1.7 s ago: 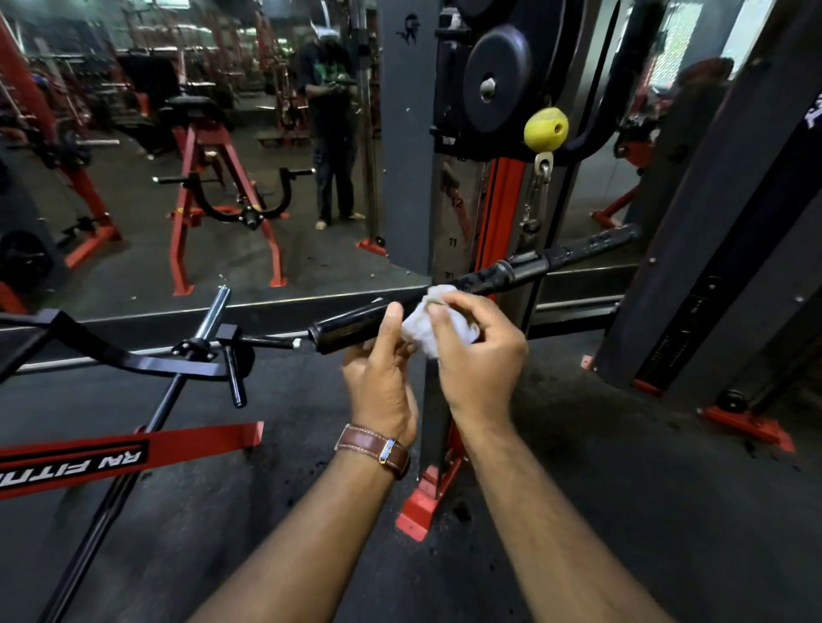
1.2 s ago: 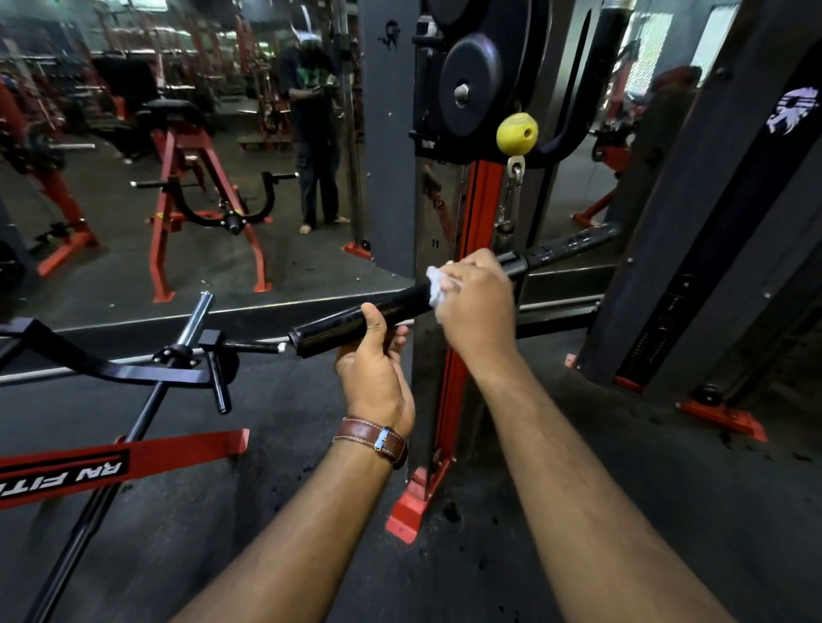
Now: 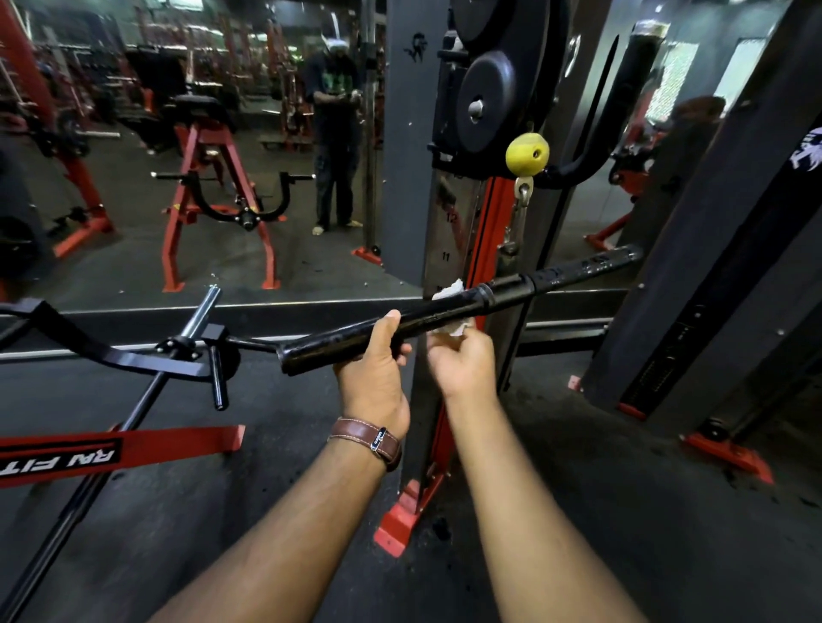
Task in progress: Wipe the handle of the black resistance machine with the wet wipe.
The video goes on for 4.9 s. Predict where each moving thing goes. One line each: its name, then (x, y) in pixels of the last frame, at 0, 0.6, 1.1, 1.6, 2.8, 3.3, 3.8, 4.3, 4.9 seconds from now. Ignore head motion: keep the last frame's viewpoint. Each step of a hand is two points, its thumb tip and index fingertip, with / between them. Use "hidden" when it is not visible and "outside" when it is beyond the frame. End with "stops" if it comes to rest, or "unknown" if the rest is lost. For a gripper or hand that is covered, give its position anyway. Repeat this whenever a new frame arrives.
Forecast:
white wet wipe: (451, 308) (461, 293) (413, 296) (463, 314) (475, 290) (461, 290) (406, 300) (529, 299) (558, 276)
black straight cable bar: (503, 292) (489, 290) (500, 292) (495, 291) (481, 293) (489, 290) (494, 288) (503, 292) (517, 285)
left hand: (397, 316)/(390, 321) (420, 303)/(420, 311) (400, 283)/(423, 290) (387, 282)/(417, 306) (328, 286)/(383, 290) (321, 290)/(388, 285) (418, 294)/(417, 291) (513, 335)/(501, 297) (542, 281)/(541, 274)
right hand: (444, 306)/(431, 307) (467, 290)/(465, 274) (425, 288)/(414, 279) (469, 310)/(473, 301) (482, 297)/(476, 279) (446, 300)/(437, 281) (415, 306)/(405, 301) (534, 297)/(530, 283) (567, 266)/(564, 254)

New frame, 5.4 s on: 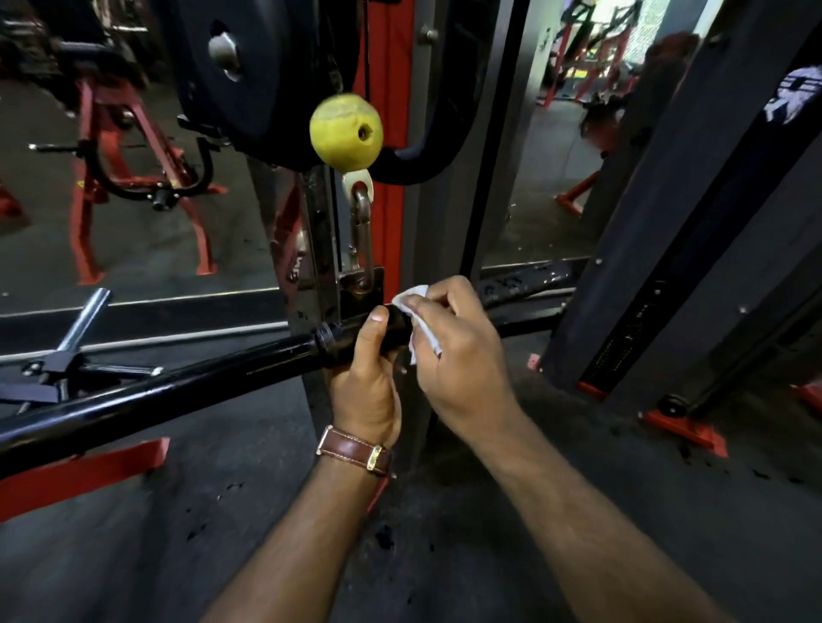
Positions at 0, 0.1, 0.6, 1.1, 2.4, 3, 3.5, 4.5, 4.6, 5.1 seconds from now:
white wet wipe: (416, 319) (447, 302) (415, 309) (412, 299) (434, 335) (424, 351) (427, 332) (494, 330) (510, 310) (484, 303)
black straight cable bar: (362, 334) (368, 332) (367, 333) (361, 338) (347, 347) (337, 354) (341, 348) (358, 351) (356, 353) (351, 352)
left hand: (387, 313)/(385, 304) (395, 311)/(396, 305) (404, 311)/(400, 305) (420, 313)/(381, 308) (412, 319)/(373, 316) (400, 328)/(354, 324) (419, 304)/(428, 310) (432, 305)/(439, 322) (431, 306)/(435, 320) (429, 302)/(428, 311)
right hand: (431, 309)/(418, 293) (446, 295)/(433, 287) (417, 310)/(407, 302) (423, 314)/(419, 288) (416, 348)/(426, 326) (418, 371)/(417, 333) (440, 325)/(427, 304) (499, 323)/(499, 310) (498, 314)/(508, 302) (456, 330)/(468, 308)

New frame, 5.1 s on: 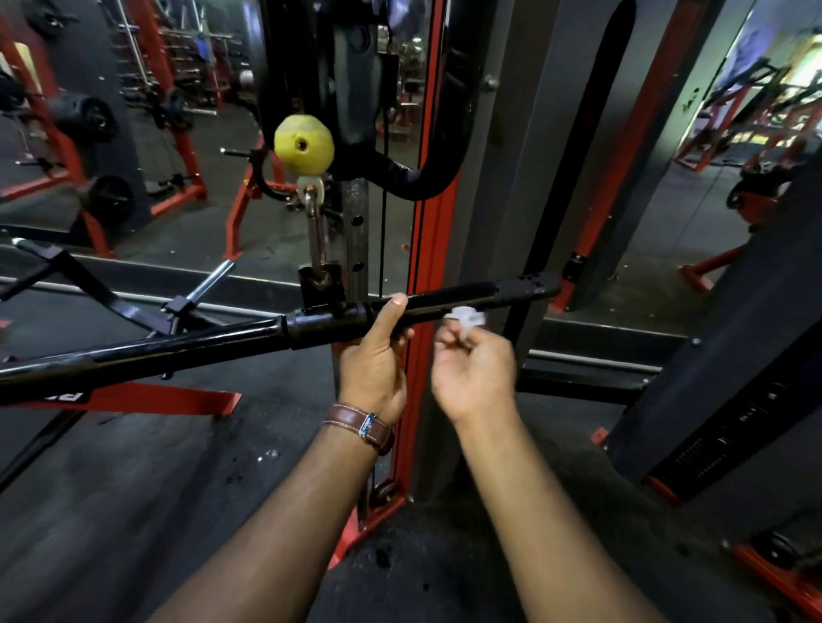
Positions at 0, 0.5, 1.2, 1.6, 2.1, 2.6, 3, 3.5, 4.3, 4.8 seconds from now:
white wet wipe: (465, 320) (431, 307) (481, 294) (437, 306) (530, 327) (520, 311) (499, 350) (550, 298) (576, 312) (576, 324)
left hand: (409, 304)/(404, 310) (409, 294)/(402, 304) (436, 287)/(436, 299) (432, 292)/(432, 299) (459, 299)/(449, 305) (467, 296)/(454, 297) (480, 295)/(469, 308) (482, 288)/(476, 303) (470, 298)/(462, 312) (471, 298)/(463, 317)
right hand: (434, 338)/(446, 319) (420, 335)/(423, 306) (472, 298)/(472, 278) (459, 297)/(451, 285) (522, 329)/(528, 319) (488, 326)/(499, 299) (503, 350)/(497, 332) (545, 293)/(538, 294) (568, 311)/(563, 297) (567, 337)/(564, 313)

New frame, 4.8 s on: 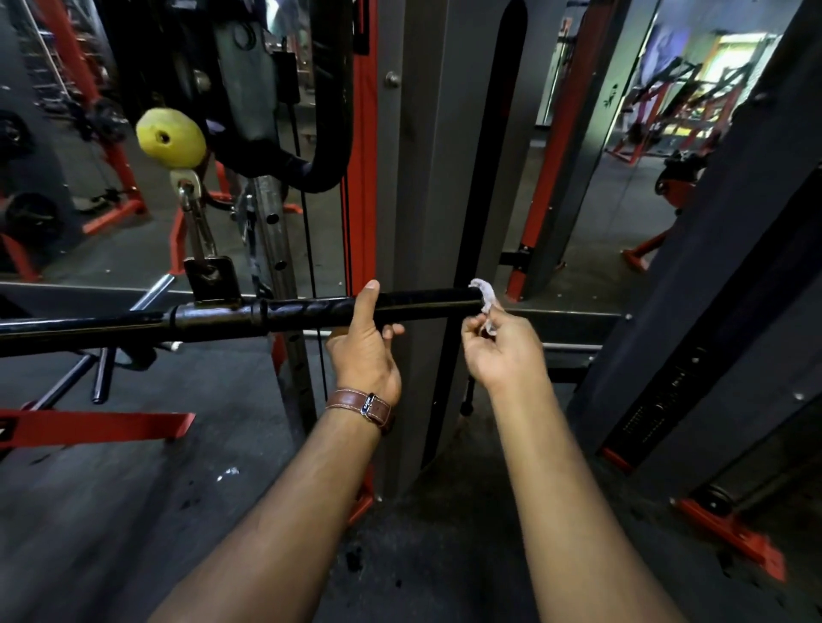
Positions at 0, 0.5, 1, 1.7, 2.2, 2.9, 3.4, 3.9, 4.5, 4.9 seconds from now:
white wet wipe: (484, 301) (435, 315) (451, 308) (439, 312) (442, 312) (484, 299) (440, 329) (447, 335) (455, 281) (480, 293)
black straight cable bar: (220, 319) (224, 315) (226, 319) (232, 316) (232, 316) (218, 319) (228, 310) (240, 313) (249, 314) (242, 313)
left hand: (379, 284)/(373, 302) (386, 278)/(378, 299) (391, 282)/(384, 301) (394, 284)/(387, 302) (395, 277)/(395, 297) (375, 286)/(381, 307) (391, 277)/(384, 298) (404, 281)/(397, 300) (370, 277)/(388, 295) (368, 270)/(383, 287)
right hand: (477, 314)/(473, 292) (425, 335)/(436, 311) (427, 326)/(425, 297) (434, 313)/(445, 305) (457, 310)/(451, 293) (504, 292)/(496, 279) (424, 343)/(431, 311) (438, 352)/(435, 326) (456, 285)/(458, 283) (477, 291)/(479, 280)

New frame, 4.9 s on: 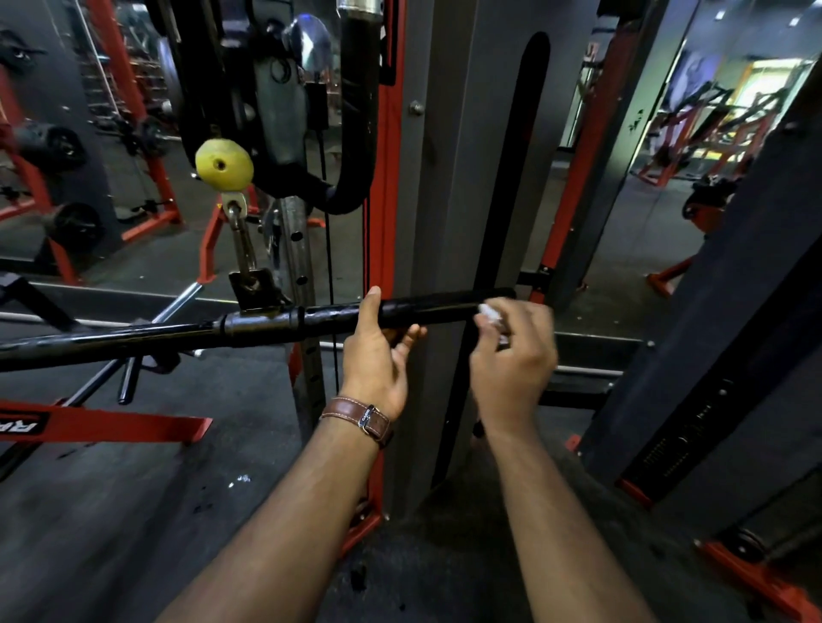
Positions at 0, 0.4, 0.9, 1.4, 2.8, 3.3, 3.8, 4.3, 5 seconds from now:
white wet wipe: (492, 317) (487, 316) (440, 340) (439, 236) (311, 170) (313, 166) (332, 193) (318, 202) hidden
black straight cable bar: (262, 326) (261, 328) (270, 325) (277, 318) stops
left hand: (384, 290)/(398, 307) (391, 286)/(401, 302) (399, 289)/(409, 307) (383, 243)/(375, 264) (369, 181)/(350, 169) (371, 182)/(356, 170) (367, 184)/(348, 171) (365, 186)/(346, 158) (375, 190)/(323, 163)
right hand: (489, 315)/(492, 304) (472, 316)/(488, 291) (429, 342)/(436, 321) (446, 228)/(449, 224) (311, 171)/(304, 166) (316, 166)/(310, 162) (329, 198)/(323, 184) (315, 207)/(306, 196) (298, 192)/(297, 196)

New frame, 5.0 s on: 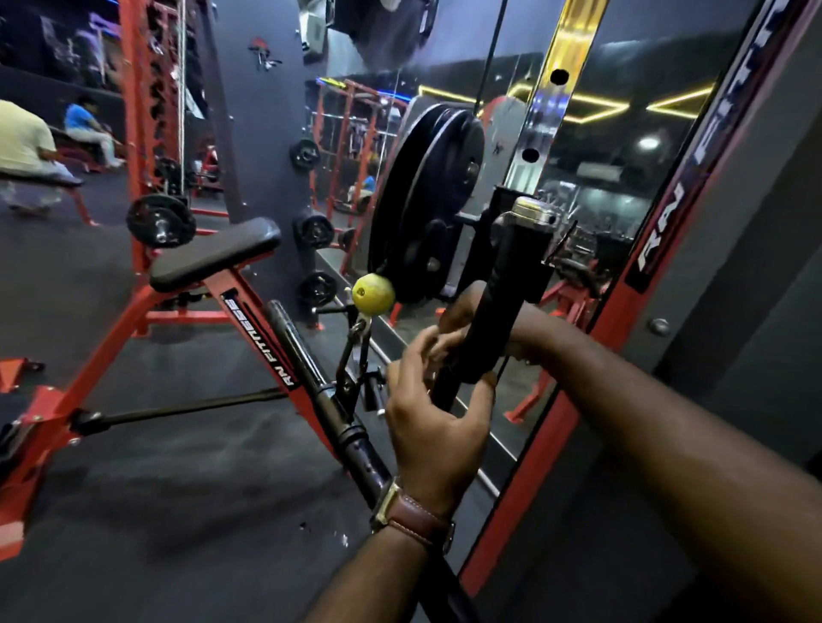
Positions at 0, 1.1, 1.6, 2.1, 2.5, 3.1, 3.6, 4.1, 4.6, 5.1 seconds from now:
white wet wipe: hidden hidden hidden (470, 385) (482, 375) (499, 390) (464, 375) hidden hidden hidden
left hand: (488, 379)/(444, 328) (462, 326)/(481, 313) (464, 329)/(476, 314) (465, 344)/(486, 321) (479, 345)/(513, 330) (457, 320)/(488, 345) (434, 322)/(478, 351) (401, 319)/(486, 328) (391, 301)/(467, 326) (393, 302)/(458, 347)
right hand: (451, 341)/(450, 344) (487, 335)/(482, 322) (448, 381)/(437, 390) (478, 364)/(475, 366) (500, 347)/(492, 353) (509, 364)/(497, 376) (472, 378)/(467, 363) (492, 330)/(488, 356) (455, 315)/(470, 348) (387, 312)/(433, 315)

